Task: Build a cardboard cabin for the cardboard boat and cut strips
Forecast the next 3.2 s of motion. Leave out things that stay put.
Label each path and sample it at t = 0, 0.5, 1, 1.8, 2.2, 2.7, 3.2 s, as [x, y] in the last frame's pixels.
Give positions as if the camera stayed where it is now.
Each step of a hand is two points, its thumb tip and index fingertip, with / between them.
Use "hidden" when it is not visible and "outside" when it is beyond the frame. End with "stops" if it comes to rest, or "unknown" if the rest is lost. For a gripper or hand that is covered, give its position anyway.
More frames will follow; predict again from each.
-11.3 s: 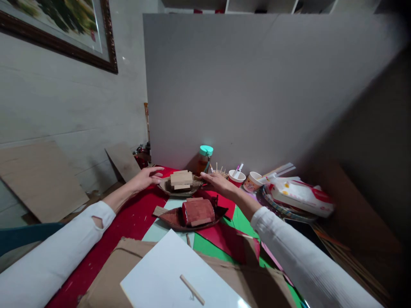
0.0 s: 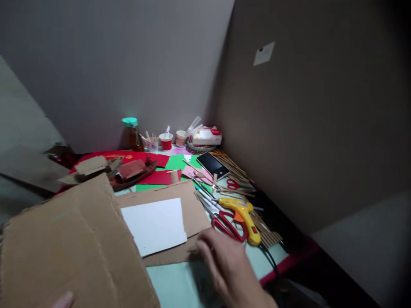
ragged brown cardboard sheet: hidden hidden [112, 228] [114, 229] [110, 237] [98, 249] [110, 257]
large red-handled scissors: [220, 217] [217, 217] [230, 215] [206, 270] [202, 281] [203, 284] [202, 286]
right hand: [200, 245]/[196, 251] [232, 236]/[221, 222] [228, 247]/[217, 211] outside/[184, 266] [201, 293]/[190, 302] outside/[195, 305] outside

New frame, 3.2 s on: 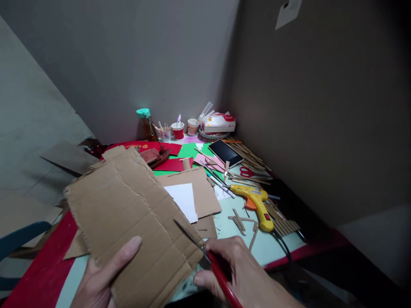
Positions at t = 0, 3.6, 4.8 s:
ragged brown cardboard sheet: [132, 227] [147, 233] [136, 242]
large red-handled scissors: [208, 257] [187, 222] [183, 229]
left hand: [147, 240]/[120, 211] [152, 250]/[139, 229] [140, 236]/[119, 216]
right hand: [192, 278]/[210, 279] [171, 231]/[181, 233] [158, 249]/[171, 221]

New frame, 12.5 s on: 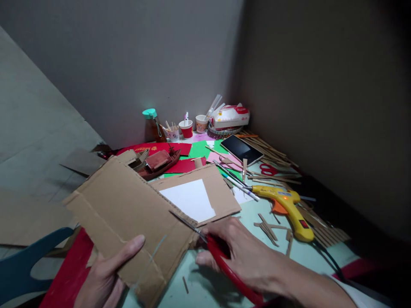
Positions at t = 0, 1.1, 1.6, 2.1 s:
ragged brown cardboard sheet: [128, 224] [140, 243] [141, 249] [143, 254]
large red-handled scissors: [207, 240] [213, 249] [212, 253] [211, 255]
left hand: [145, 238]/[131, 216] [164, 259]/[140, 228] unknown
right hand: [197, 256]/[214, 259] [194, 262]/[199, 245] [189, 274]/[196, 241] [183, 293]/[196, 246]

